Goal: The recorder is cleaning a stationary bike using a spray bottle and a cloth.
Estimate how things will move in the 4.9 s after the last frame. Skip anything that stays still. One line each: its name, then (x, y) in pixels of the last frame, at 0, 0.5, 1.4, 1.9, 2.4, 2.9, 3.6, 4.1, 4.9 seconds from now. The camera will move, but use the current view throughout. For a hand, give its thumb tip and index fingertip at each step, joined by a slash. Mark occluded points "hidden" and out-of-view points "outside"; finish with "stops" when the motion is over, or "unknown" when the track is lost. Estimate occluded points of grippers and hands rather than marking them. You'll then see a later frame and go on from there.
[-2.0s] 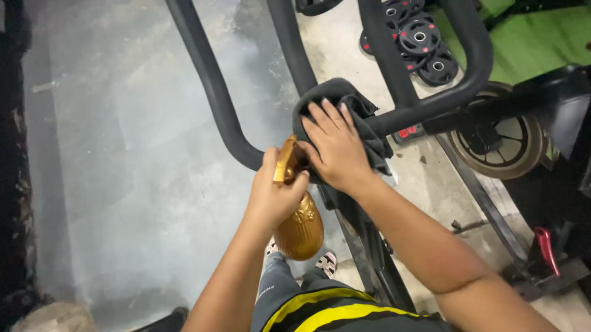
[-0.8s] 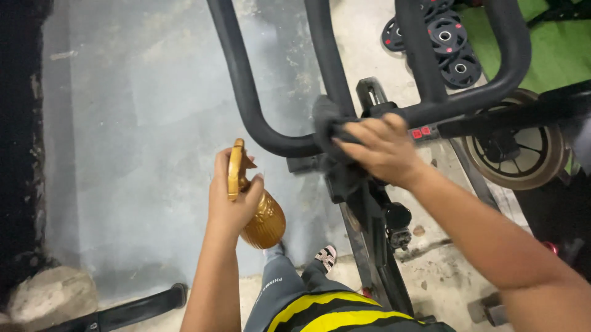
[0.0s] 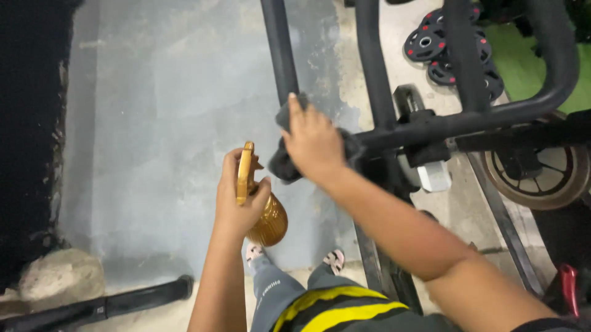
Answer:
gold spray bottle: (261, 206) (245, 179) (245, 122) (240, 57) (267, 29) (264, 31) (269, 24) (282, 42) (300, 43)
dark gray cloth: (305, 148) (356, 142) (345, 173) (317, 46) (301, 157) (324, 18) (352, 201) (325, 24) (322, 40)
left hand: (268, 179)/(249, 153) (258, 155)/(246, 123) (272, 117)/(285, 82) (262, 63)/(284, 47) (278, 41)/(298, 44) (276, 43)/(308, 41) (280, 35)/(309, 33) (295, 50)/(324, 41) (309, 53)/(341, 52)
right hand: (288, 132)/(297, 92) (351, 123)/(360, 104) (360, 161)/(403, 135) (339, 41)/(364, 12) (295, 169)/(314, 159) (304, 33)/(332, 18) (388, 222)/(407, 219) (327, 36)/(354, 4) (320, 57)/(335, 30)

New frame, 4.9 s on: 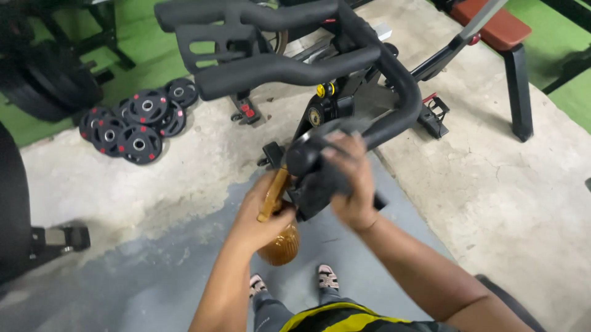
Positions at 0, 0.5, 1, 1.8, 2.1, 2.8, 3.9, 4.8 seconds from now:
gold spray bottle: (278, 226) (227, 209) (190, 181) (300, 138) (316, 135) (341, 122) (286, 143) (234, 131)
dark gray cloth: (325, 171) (327, 148) (311, 146) (309, 46) (349, 53) (374, 68) (342, 85) (344, 80)
left hand: (292, 208)/(286, 172) (246, 194)/(251, 165) (217, 163)/(216, 134) (330, 97)/(319, 83) (344, 94)/(329, 79) (371, 81)/(352, 70) (301, 109)/(292, 88) (259, 94)/(248, 76)
right hand: (340, 168)/(333, 149) (355, 145)/(360, 129) (343, 152)/(356, 127) (328, 78)/(310, 37) (371, 79)/(364, 40) (392, 74)/(381, 37) (357, 75)/(348, 27) (385, 58)/(363, 46)

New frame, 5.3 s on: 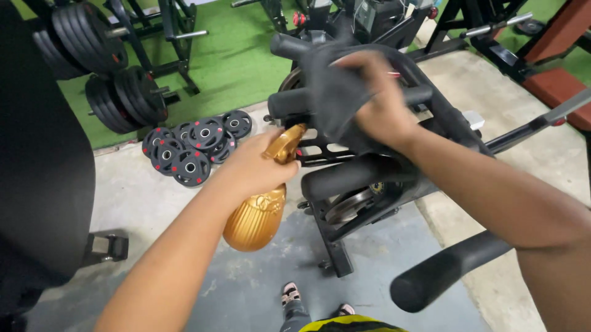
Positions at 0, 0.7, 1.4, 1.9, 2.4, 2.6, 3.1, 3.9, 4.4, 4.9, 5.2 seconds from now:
gold spray bottle: (259, 196) (242, 205) (251, 209) (253, 194) (251, 187) (243, 191) (251, 197) (270, 193) (274, 175) (260, 173) (242, 180)
dark gray cloth: (340, 92) (370, 111) (369, 119) (384, 116) (325, 126) (370, 132) (309, 123) (399, 132) (411, 95) (376, 108) (362, 88)
left hand: (295, 163)/(285, 142) (268, 186)/(267, 164) (279, 188)/(275, 158) (286, 175)/(280, 144) (284, 162)/(271, 138) (275, 169)/(263, 147) (282, 174)/(270, 153) (305, 170)/(299, 140) (309, 147)/(307, 107) (292, 150)/(299, 125) (283, 154)/(282, 145)
right hand: (347, 97)/(340, 64) (389, 118)/(365, 96) (383, 114)/(370, 96) (395, 136)/(372, 121) (318, 140)/(304, 90) (372, 122)/(360, 90) (312, 119)/(290, 90) (416, 135)/(388, 108) (411, 99)/(409, 76) (383, 117)/(370, 89) (361, 85)/(352, 55)

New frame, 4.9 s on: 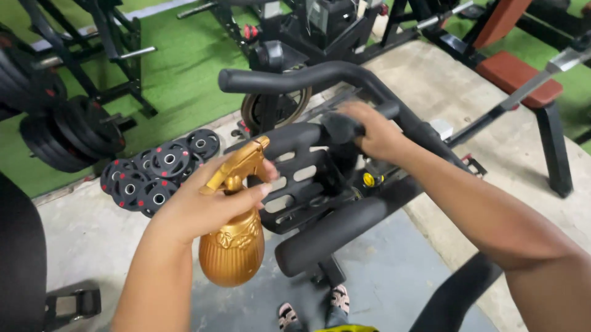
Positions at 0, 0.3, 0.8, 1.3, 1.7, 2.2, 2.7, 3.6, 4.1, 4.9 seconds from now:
gold spray bottle: (233, 221) (214, 230) (213, 232) (202, 231) (216, 230) (227, 234) (196, 239) (175, 193) (164, 186) (165, 181)
dark gray cloth: (344, 132) (328, 119) (287, 147) (256, 156) (280, 153) (391, 123) (326, 140) (316, 161) (371, 94) (294, 142)
left hand: (265, 193)/(269, 164) (255, 196)/(253, 185) (242, 199)/(225, 174) (222, 196)/(206, 165) (232, 198)/(220, 156) (260, 200)/(248, 164) (225, 203)/(219, 157) (200, 181)/(220, 136) (187, 170)/(204, 129) (200, 169)/(214, 139)
right hand: (352, 140)/(335, 114) (327, 116)/(314, 88) (304, 157)/(272, 135) (284, 170)/(237, 158) (291, 161)/(265, 139) (406, 113)/(391, 101) (331, 146)/(317, 123) (274, 189)/(242, 165) (377, 31)/(395, 17) (318, 121)/(306, 99)

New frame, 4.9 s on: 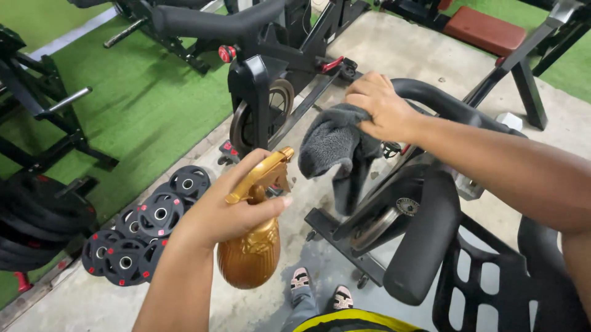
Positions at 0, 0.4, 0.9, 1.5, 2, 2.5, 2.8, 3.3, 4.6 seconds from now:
gold spray bottle: (251, 226) (249, 220) (256, 219) (254, 217) (262, 209) (266, 214) (269, 210) (272, 220) (295, 225)
dark gray cloth: (340, 148) (321, 166) (356, 140) (339, 158) (349, 160) (384, 124) (330, 155) (402, 105) (433, 106)
left hand: (287, 202)/(282, 167) (282, 199)/(283, 157) (289, 201)/(290, 163) (286, 198)/(290, 160) (290, 196)/(301, 157) (291, 197)/(289, 160) (290, 196)/(284, 157) (292, 200)/(289, 166) (308, 211)/(311, 179)
right hand: (358, 120)/(343, 102) (336, 165)/(304, 141) (364, 116)/(353, 101) (360, 154)/(341, 131) (373, 141)/(344, 130) (378, 105)/(378, 96) (344, 148)/(325, 131) (405, 108)/(405, 86) (479, 140)/(464, 117)

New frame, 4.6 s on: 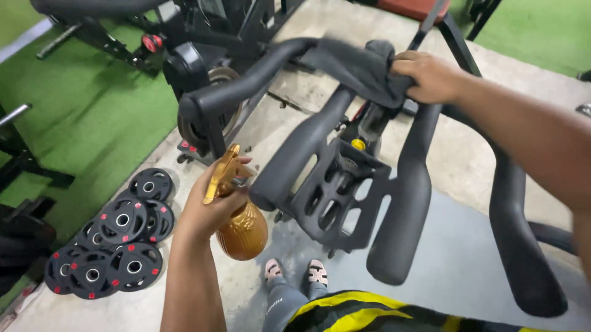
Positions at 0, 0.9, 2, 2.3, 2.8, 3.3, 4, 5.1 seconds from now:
gold spray bottle: (237, 212) (219, 236) (238, 303) (254, 305) (272, 307) (285, 302) (326, 290) (301, 322)
dark gray cloth: (360, 69) (359, 134) (299, 191) (282, 232) (389, 186) (357, 177) (387, 163) (375, 166)
left hand: (248, 195)/(246, 163) (239, 218)/(242, 186) (262, 283)/(264, 245) (273, 285)/(270, 250) (287, 282)/(277, 246) (305, 277)/(296, 242) (366, 246)/(335, 229) (325, 287)/(291, 236)
right hand: (407, 95)/(390, 75) (381, 168)/(371, 141) (320, 217)/(323, 177) (305, 274)/(299, 223) (423, 194)/(442, 169) (372, 189)/(388, 149) (390, 180)/(429, 156) (363, 175)/(400, 139)

